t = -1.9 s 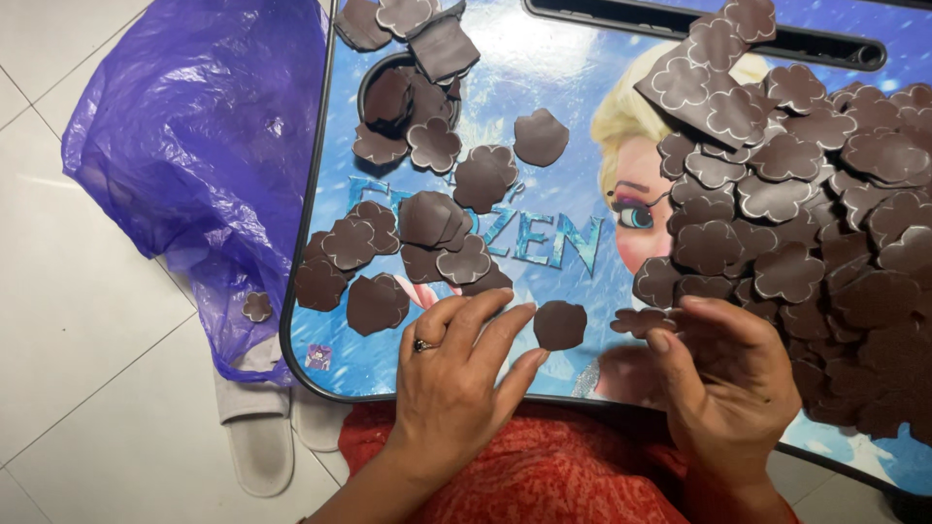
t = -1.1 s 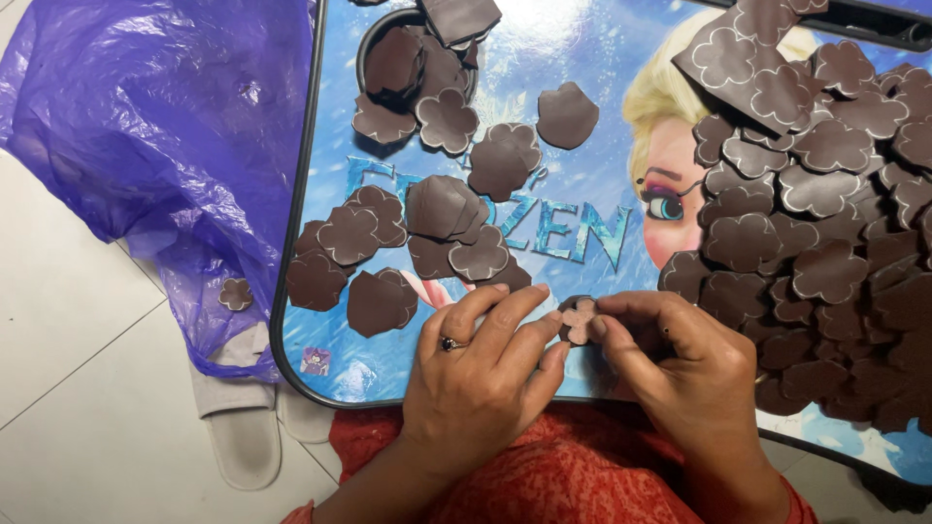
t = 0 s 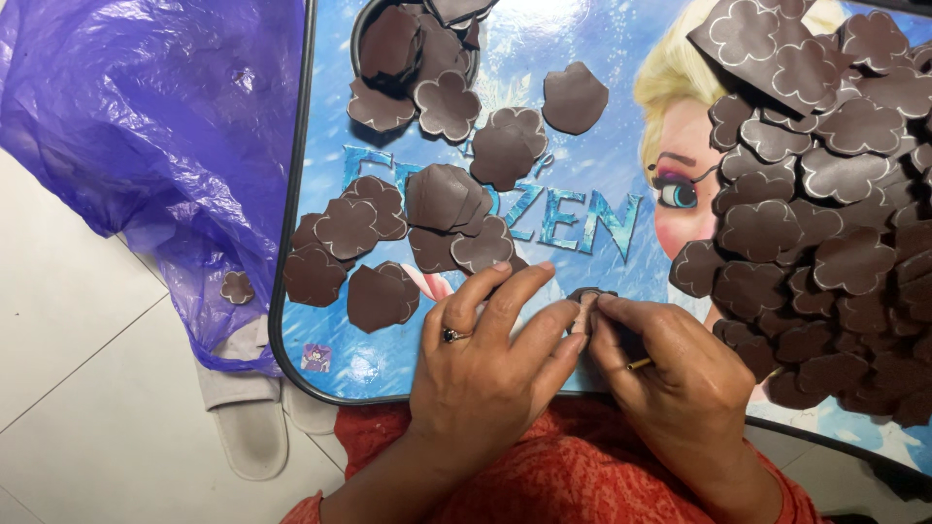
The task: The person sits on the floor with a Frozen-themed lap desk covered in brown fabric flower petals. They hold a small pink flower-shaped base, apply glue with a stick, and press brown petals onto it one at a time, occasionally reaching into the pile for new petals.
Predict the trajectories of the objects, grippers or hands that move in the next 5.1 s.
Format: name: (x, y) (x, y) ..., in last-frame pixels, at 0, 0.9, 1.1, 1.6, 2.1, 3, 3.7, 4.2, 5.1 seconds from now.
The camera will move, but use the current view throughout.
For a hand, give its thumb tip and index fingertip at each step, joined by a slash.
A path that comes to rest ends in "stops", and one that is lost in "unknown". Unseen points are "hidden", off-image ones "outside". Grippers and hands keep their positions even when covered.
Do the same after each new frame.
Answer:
thin gold stick: (639, 362) (661, 366) (655, 364) (659, 359) (657, 361) (671, 349) (656, 358) stops
right hand: (594, 318)/(610, 298) (605, 355)/(617, 305) (615, 352)/(620, 303) (611, 352)/(620, 299) (607, 352)/(617, 300) (618, 349)/(636, 292) (616, 350)/(619, 302) stops

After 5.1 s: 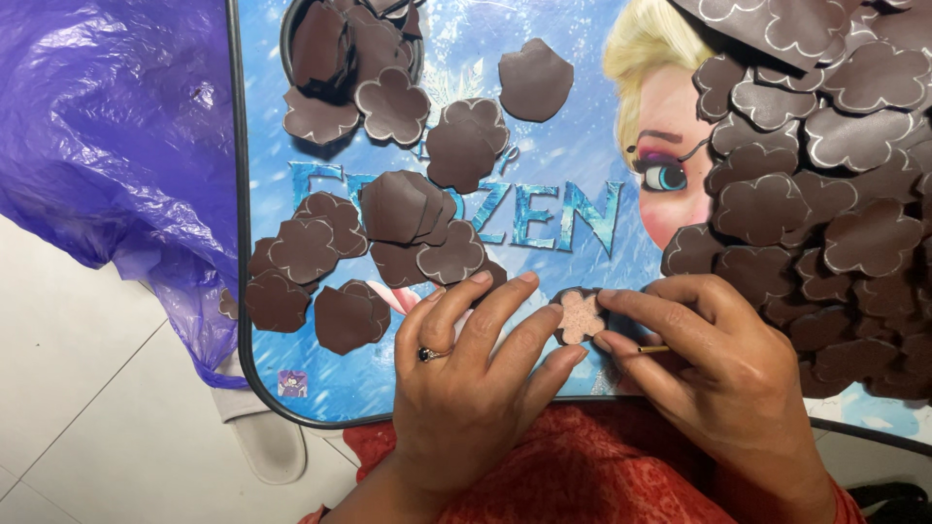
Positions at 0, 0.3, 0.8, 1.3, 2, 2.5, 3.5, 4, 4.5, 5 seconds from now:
small pink flower template: (578, 316) (580, 316) (581, 306) (591, 300) (596, 300) (602, 299) (606, 297) (599, 300) (594, 304) (588, 305)
thin gold stick: (657, 348) (652, 349) (786, 387) (654, 372) (657, 375) (638, 363) (639, 348) (649, 335) (671, 327) (686, 327)
brown fabric petal: (578, 313) (580, 313) (579, 306) (590, 302) (595, 302) (601, 301) (603, 299) (598, 302) (592, 306) (587, 306)
left hand: (575, 350)/(550, 312) (566, 339)/(547, 310) (567, 347)/(583, 313) (573, 388)/(581, 318) (577, 394)/(593, 316) (581, 392)/(578, 347) (590, 407)/(582, 350) (588, 389)/(590, 324) (580, 381)/(582, 320) (581, 371)/(591, 304)
right hand: (609, 343)/(610, 291) (607, 345)/(611, 295) (794, 357)/(727, 321) (630, 358)/(631, 349) (627, 358)/(633, 350) (611, 350)/(618, 336) (611, 328)/(618, 317) (622, 314)/(629, 306) (644, 307)/(648, 301) (659, 308)/(664, 303)

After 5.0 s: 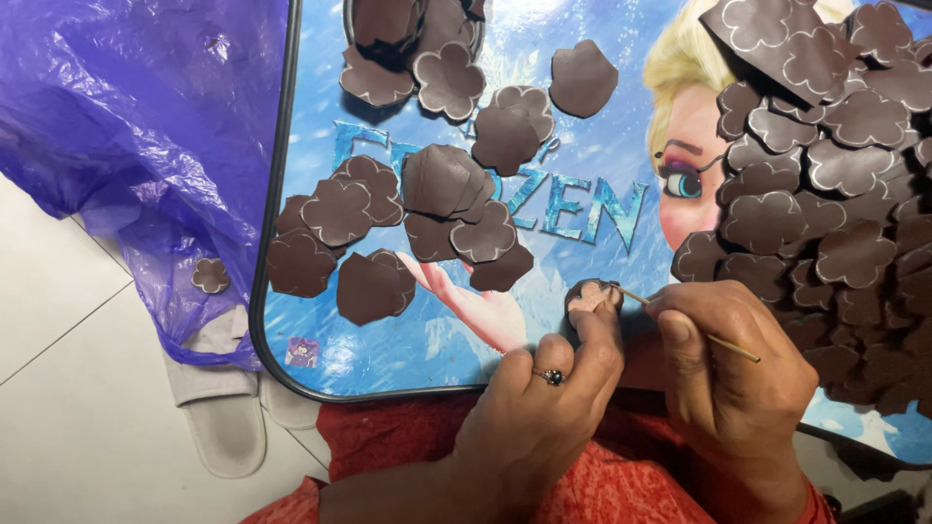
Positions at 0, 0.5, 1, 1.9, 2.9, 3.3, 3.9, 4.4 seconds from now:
thin gold stick: (687, 323) (675, 349) (679, 362) (657, 374) (684, 363) (694, 350) (667, 328) hidden
left hand: (580, 362)/(597, 299) (575, 370)/(588, 312) (581, 353)/(602, 295) (578, 331)/(605, 299) (575, 341)/(599, 303) (577, 341)/(598, 300) (579, 353)/(585, 319) (578, 318)/(576, 289)
right hand: (664, 305)/(669, 301) (648, 328)/(658, 325) (655, 343)/(662, 342) (632, 360)/(634, 350) (664, 345)/(667, 342) (672, 330)/(672, 324) (654, 314)/(652, 308) (729, 315)/(710, 296)

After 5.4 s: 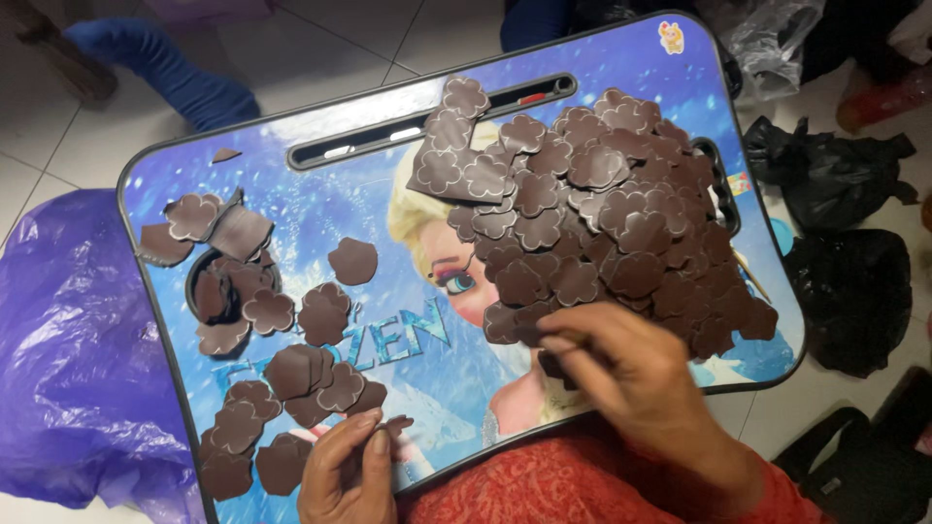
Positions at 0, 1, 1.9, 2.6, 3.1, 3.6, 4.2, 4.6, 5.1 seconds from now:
small pink flower template: (395, 426) (448, 372) (466, 340) (449, 357) (440, 367) stops
thin gold stick: hidden (476, 384) (514, 335) (494, 340) (474, 343) (472, 354) (469, 359) (487, 362) (482, 363)
brown fabric petal: (323, 320) (323, 320) (426, 355) (427, 368) stops
left hand: (380, 439)/(367, 424) (376, 363)/(352, 335) (430, 375)/(412, 363) (455, 395)/(411, 361) (452, 396)/(415, 373) (431, 406)/(409, 381) (434, 388)/(403, 368) (438, 392)/(414, 377) (438, 391)/(412, 376)
right hand: (557, 346)/(552, 322) (478, 387)/(453, 359) (489, 342)/(484, 313) (475, 355)/(466, 335) (459, 358)/(450, 338) (458, 366)/(447, 343) (459, 368)/(446, 344) (475, 383)/(462, 343) (472, 381)/(453, 343)

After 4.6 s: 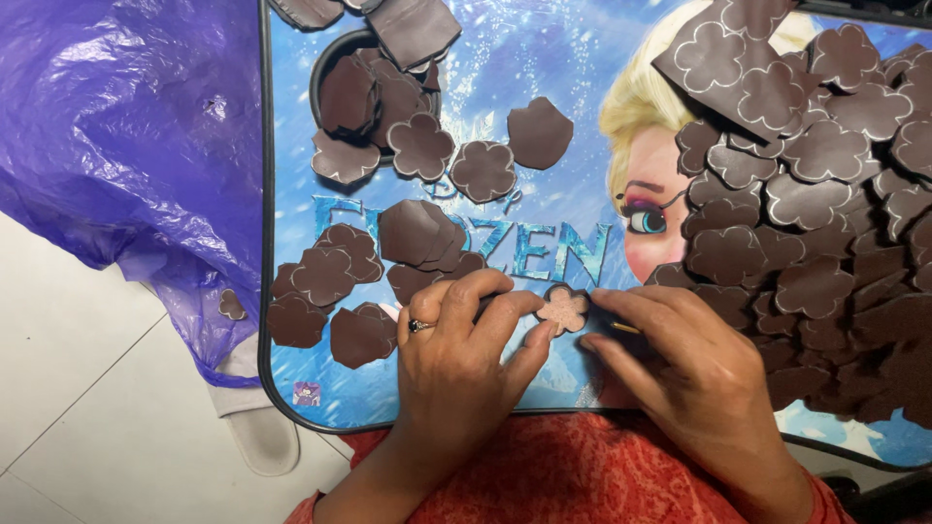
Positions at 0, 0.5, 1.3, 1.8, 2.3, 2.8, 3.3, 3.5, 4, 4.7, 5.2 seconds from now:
small pink flower template: (562, 309) (562, 309) (563, 310) (571, 337) (581, 313) (592, 290) (568, 296) (570, 298) (565, 300) stops
thin gold stick: (625, 327) (613, 323) (617, 323) (637, 352) (599, 388) (670, 297) (630, 302) (631, 304) (638, 303) (621, 308) (620, 311)
left hand: (546, 331)/(532, 306) (549, 331)/(531, 304) (558, 345)/(532, 299) (546, 342)/(538, 329) (552, 371)/(551, 336) (554, 338)/(539, 290) (555, 332)/(534, 293) (555, 335)/(534, 296) (560, 335)/(534, 294) (558, 334)/(534, 293) (545, 334)/(533, 294)
right hand: (594, 340)/(605, 294) (586, 336)/(590, 288) (589, 335)/(592, 285) (595, 350)/(604, 335) (560, 387)/(563, 352) (623, 307)/(627, 265) (589, 306)/(595, 270) (590, 311)/(597, 264) (592, 310)/(599, 281) (576, 307)/(589, 284) (577, 305)/(587, 285)

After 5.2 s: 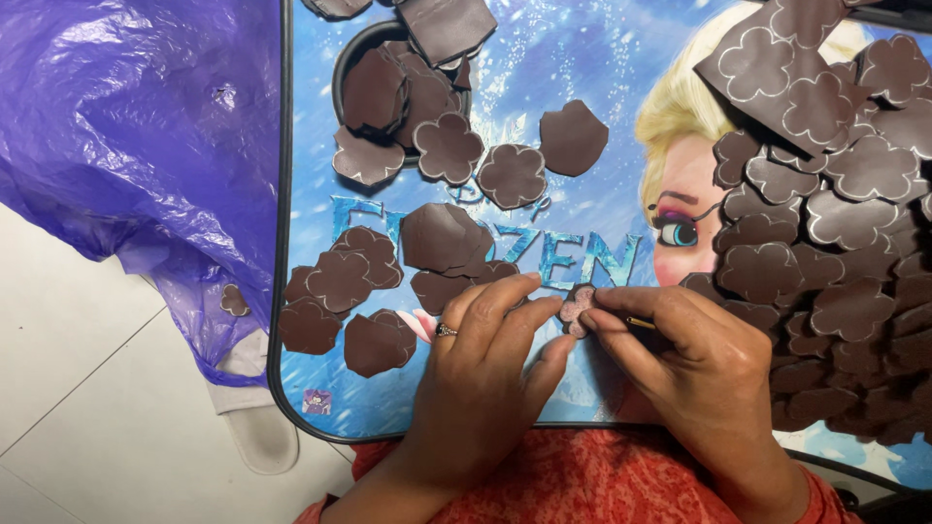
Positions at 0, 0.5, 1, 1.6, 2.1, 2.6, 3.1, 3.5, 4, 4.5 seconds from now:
thin gold stick: (642, 323) (644, 324) (636, 334) (688, 351) (639, 335) (638, 335) (636, 336) (653, 328) (630, 332) (632, 330)
left hand: (563, 344)/(554, 303) (561, 333)/(548, 303) (559, 333)/(558, 305) (570, 336)/(559, 305) (572, 338)/(560, 306) (574, 337)/(559, 307) (577, 337)/(558, 307) (577, 339)/(558, 308) (566, 333)/(559, 307) (555, 346)/(582, 311)
right hand: (596, 315)/(608, 294) (599, 316)/(609, 295) (595, 324)/(607, 298) (645, 334)/(661, 308) (606, 345)/(616, 290) (608, 342)/(612, 291) (610, 342)/(613, 292) (633, 330)/(634, 297) (611, 334)/(613, 297) (616, 333)/(614, 295)

